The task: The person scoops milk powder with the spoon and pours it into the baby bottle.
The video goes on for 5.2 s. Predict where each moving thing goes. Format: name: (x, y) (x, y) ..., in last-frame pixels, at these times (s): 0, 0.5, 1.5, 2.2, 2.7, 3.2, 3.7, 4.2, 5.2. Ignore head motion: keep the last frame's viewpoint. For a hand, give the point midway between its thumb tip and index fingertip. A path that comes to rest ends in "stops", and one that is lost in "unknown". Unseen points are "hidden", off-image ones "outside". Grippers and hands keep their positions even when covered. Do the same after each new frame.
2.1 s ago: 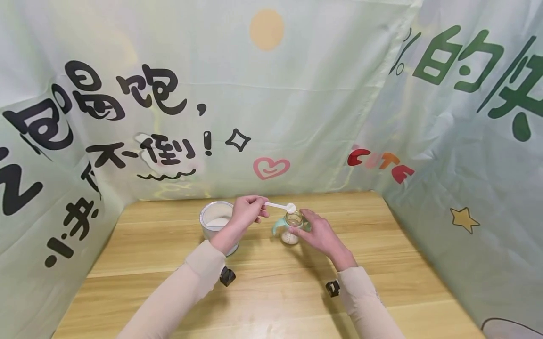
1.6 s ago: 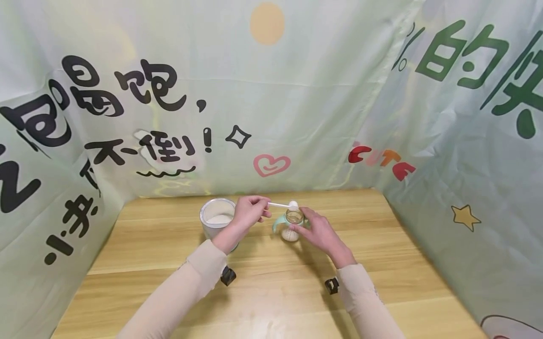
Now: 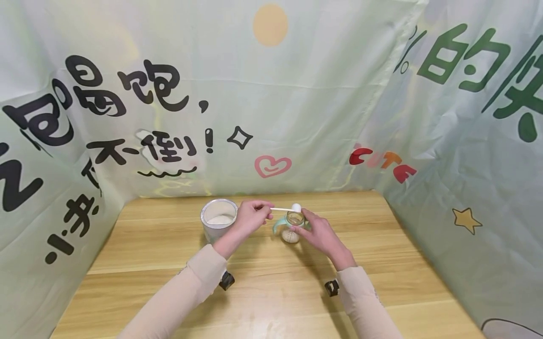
white plastic measuring spoon: (286, 209) (286, 208) (283, 205) (268, 196) (255, 194) (239, 192) (229, 194) (218, 198) (214, 212)
left hand: (276, 209) (276, 207) (273, 202) (256, 193) (242, 192) (225, 191) (215, 192) (203, 198) (201, 208)
right hand: (300, 219) (300, 218) (298, 215) (289, 210) (278, 209) (267, 208) (254, 211) unknown

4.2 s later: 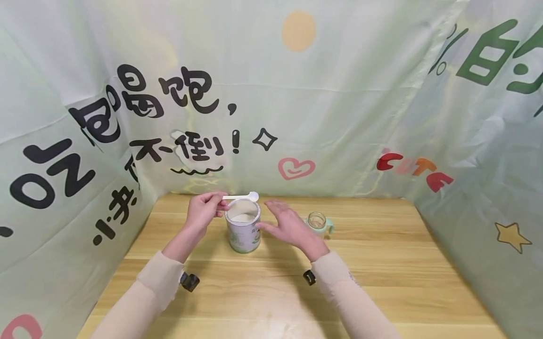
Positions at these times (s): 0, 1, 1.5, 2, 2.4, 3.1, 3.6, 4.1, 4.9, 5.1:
white plastic measuring spoon: (242, 197) (237, 210) (238, 215) (237, 214) (236, 216) (236, 216) (234, 215) (233, 213) (235, 211) (235, 208)
left hand: (228, 196) (226, 205) (231, 210) (234, 212) (235, 217) (236, 215) (234, 212) (230, 206) (224, 202) (223, 201)

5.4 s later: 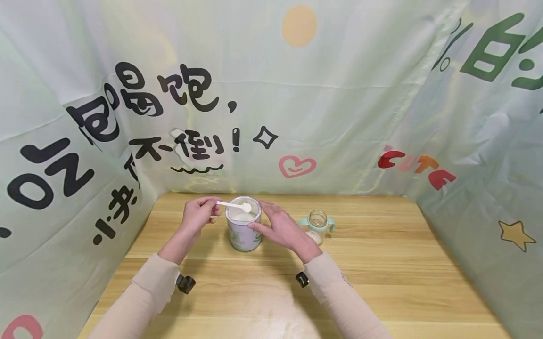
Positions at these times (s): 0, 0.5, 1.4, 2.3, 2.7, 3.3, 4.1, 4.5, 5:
white plastic measuring spoon: (235, 205) (236, 202) (244, 200) (265, 196) (274, 197) (286, 200) (300, 204) (305, 206) (308, 208)
left hand: (222, 201) (224, 198) (231, 196) (252, 192) (262, 192) (275, 194) (289, 198) (295, 200) (298, 202)
right hand: (258, 213) (258, 213) (269, 209) (293, 208) (304, 208) (318, 212) (326, 219) stops

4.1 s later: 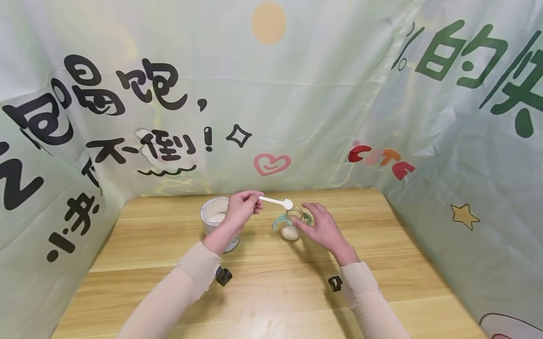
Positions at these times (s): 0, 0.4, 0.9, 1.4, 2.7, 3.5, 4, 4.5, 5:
white plastic measuring spoon: (277, 202) (282, 203) (284, 205) (284, 206) (285, 207) (286, 207) (285, 206) (280, 201) (264, 195)
left hand: (266, 196) (271, 197) (274, 199) (276, 203) (276, 206) (276, 205) (275, 204) (269, 198) (251, 192)

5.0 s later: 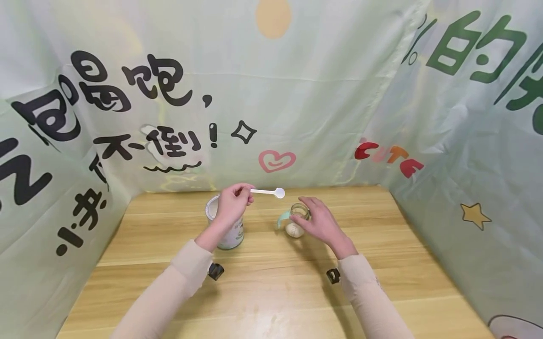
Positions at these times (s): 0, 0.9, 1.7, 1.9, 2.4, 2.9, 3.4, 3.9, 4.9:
white plastic measuring spoon: (269, 192) (240, 191) (223, 192) (219, 194) (210, 198) (209, 203) (214, 207) (217, 210) (219, 213)
left hand: (256, 189) (228, 189) (209, 191) (205, 193) (195, 197) (195, 200) (203, 203) (212, 208) (218, 212)
right hand: (299, 208) (281, 204) (259, 205) (254, 206) (244, 208) (238, 210) stops

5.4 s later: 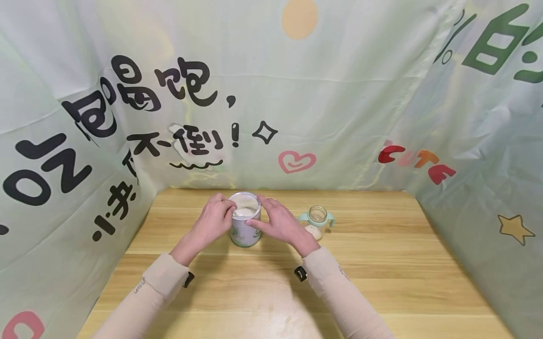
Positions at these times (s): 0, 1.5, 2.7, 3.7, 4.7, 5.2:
white plastic measuring spoon: (237, 212) (232, 210) (234, 202) (241, 197) (258, 195) (267, 194)
left hand: (238, 210) (228, 199) (223, 200) (228, 195) (245, 191) (254, 191)
right hand: (257, 209) (257, 209) (257, 209) (266, 204) (287, 202) (297, 203)

